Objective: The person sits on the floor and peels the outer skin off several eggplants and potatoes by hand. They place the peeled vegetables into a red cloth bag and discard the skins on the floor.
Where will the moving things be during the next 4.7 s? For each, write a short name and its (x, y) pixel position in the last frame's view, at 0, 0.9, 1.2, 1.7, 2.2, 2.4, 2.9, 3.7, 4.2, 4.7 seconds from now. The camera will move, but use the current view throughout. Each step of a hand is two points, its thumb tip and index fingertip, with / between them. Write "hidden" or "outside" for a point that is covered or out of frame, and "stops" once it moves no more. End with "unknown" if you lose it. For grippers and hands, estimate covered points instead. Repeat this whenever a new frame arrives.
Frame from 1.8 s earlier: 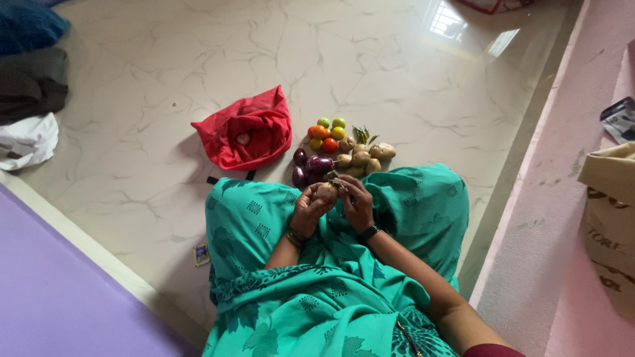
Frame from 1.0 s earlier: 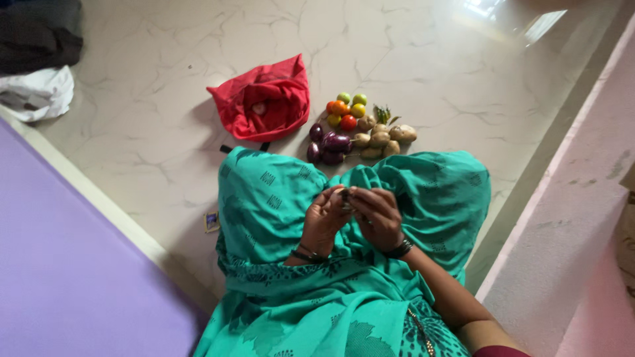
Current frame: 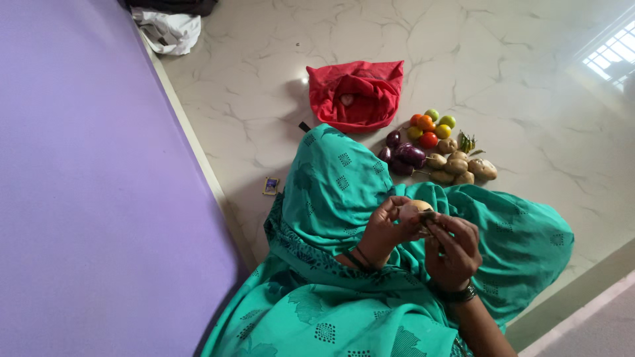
pale pink onion: (415, 212) (415, 216) (411, 215) (413, 214) (411, 212) (411, 212) (419, 226) (412, 225) (415, 227) (418, 227)
left hand: (416, 221)/(411, 207) (417, 225)/(410, 208) (414, 223)/(410, 208) (412, 219)/(408, 206) (412, 219)/(407, 205) (410, 220)/(407, 205) (417, 238)/(412, 216) (412, 234)/(408, 215) stops

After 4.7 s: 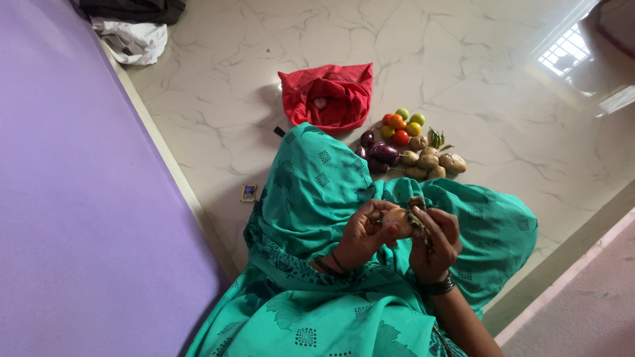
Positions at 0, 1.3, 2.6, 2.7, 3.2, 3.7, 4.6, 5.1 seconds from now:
pale pink onion: (398, 222) (394, 217) (388, 209) (387, 211) (387, 212) (397, 218) (380, 206) (385, 212)
small dark patterned cloth: (417, 211) (411, 214) (402, 212) (405, 210) (409, 204) (413, 204) (399, 207) (405, 208)
left hand: (393, 227)/(394, 210) (394, 227)/(392, 210) (386, 213)/(384, 207) (389, 220)/(384, 207) (386, 219)/(380, 207) (396, 228)/(387, 210) (385, 216)/(383, 203) (390, 222)/(387, 206)
right hand: (416, 223)/(417, 210) (412, 230)/(414, 216) (403, 227)/(404, 213) (403, 226)/(405, 212) (406, 223)/(408, 205) (421, 220)/(413, 203) (401, 226)/(401, 210) (406, 227)/(407, 210)

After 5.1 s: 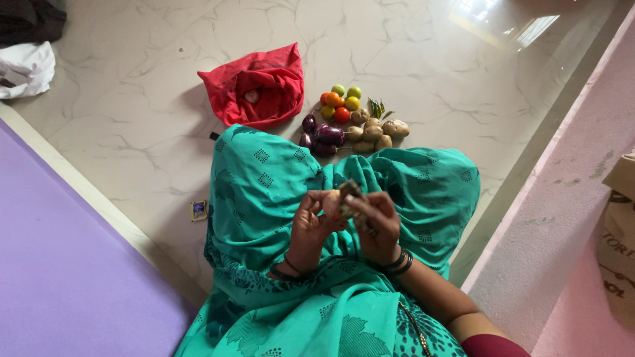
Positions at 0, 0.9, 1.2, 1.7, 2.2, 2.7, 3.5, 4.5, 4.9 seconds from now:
pale pink onion: (332, 202) (335, 194) (342, 205) (335, 194) (346, 210) (335, 204) (335, 202) (338, 202) (328, 198)
small dark patterned cloth: (348, 194) (338, 202) (355, 189) (334, 202) (354, 191) (347, 190) (348, 190) (349, 187) (346, 191)
left hand: (338, 211)/(334, 195) (333, 207)/(334, 187) (344, 217)/(340, 192) (331, 205)/(329, 195) (348, 224)/(338, 201) (339, 214)/(334, 197) (338, 214)/(332, 188) (339, 216)/(333, 192) (332, 208)/(325, 188)
right hand: (353, 213)/(350, 197) (345, 217)/(340, 206) (362, 204)/(356, 188) (343, 220)/(338, 206) (365, 204)/(351, 189) (353, 209)/(347, 188) (351, 209)/(348, 184) (361, 203)/(346, 184) (346, 210)/(343, 191)

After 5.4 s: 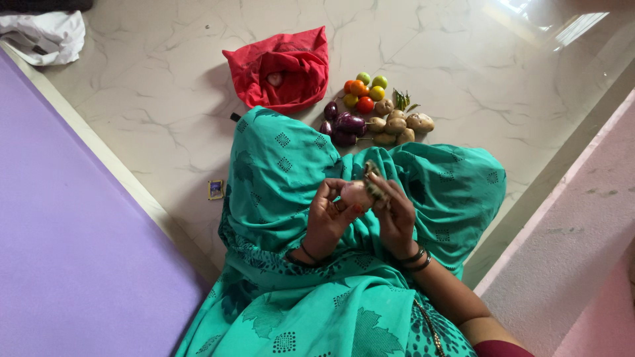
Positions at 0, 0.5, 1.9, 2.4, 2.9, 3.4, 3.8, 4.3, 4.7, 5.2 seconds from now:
right hand: (377, 203)/(374, 180) (382, 198)/(373, 175) (375, 203)/(375, 185) (383, 198)/(378, 179) (388, 193)/(369, 179) (371, 201)/(371, 176) (367, 201)/(365, 181) (375, 198)/(370, 174) stops

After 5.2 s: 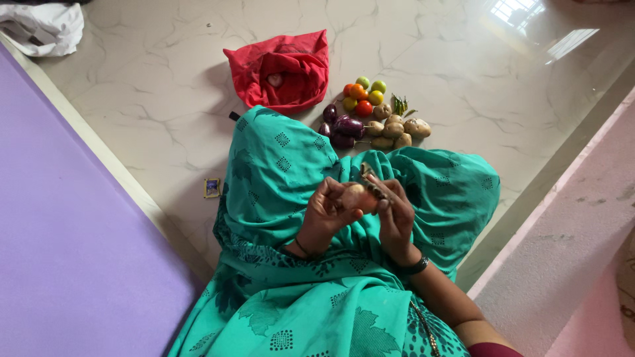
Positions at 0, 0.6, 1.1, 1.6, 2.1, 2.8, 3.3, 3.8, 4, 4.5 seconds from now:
pale pink onion: (359, 199) (364, 202) (350, 193) (351, 191) (356, 194) (351, 189) stops
left hand: (358, 212)/(347, 194) (365, 217)/(355, 188) (359, 206)/(352, 178) (359, 204)/(353, 183) (363, 206)/(352, 189) (360, 199)/(348, 190) (358, 198)/(346, 189) (361, 204)/(348, 189) (359, 200)/(346, 186) (357, 203)/(348, 183)
right hand: (381, 201)/(373, 179) (387, 198)/(373, 179) (373, 200)/(367, 182) (368, 203)/(366, 186) (373, 202)/(373, 181) (367, 200)/(366, 180) (369, 195)/(365, 173) (377, 193)/(366, 176) (369, 198)/(368, 177) (374, 194)/(360, 186)

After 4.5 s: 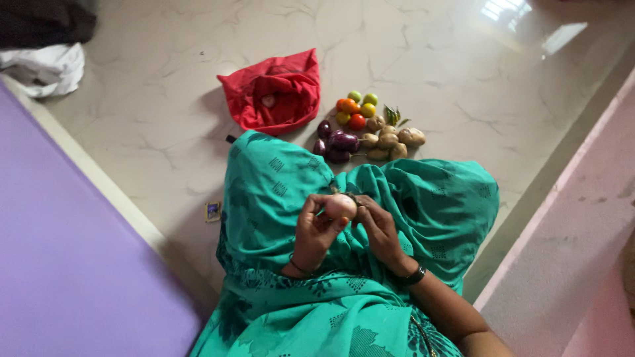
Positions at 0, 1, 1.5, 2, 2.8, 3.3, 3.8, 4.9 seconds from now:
pale pink onion: (340, 207) (336, 216) hidden hidden hidden (347, 136) (346, 140) (343, 130)
small dark patterned cloth: (349, 197) (345, 204) (337, 166) hidden hidden (351, 121) (354, 126) hidden
left hand: (345, 219)/(335, 201) (340, 222)/(341, 205) (332, 197)/(327, 183) (332, 141)/(331, 139) (341, 135)/(342, 136) (344, 134)/(346, 133) (348, 136)/(349, 133) (339, 126)/(344, 127)
right hand: (361, 209)/(348, 202) (350, 219)/(342, 196) (341, 201)/(337, 176) (348, 136)/(343, 120) (355, 119)/(352, 113) (362, 118)/(344, 121) (360, 120)/(347, 119) (356, 115)/(357, 100)

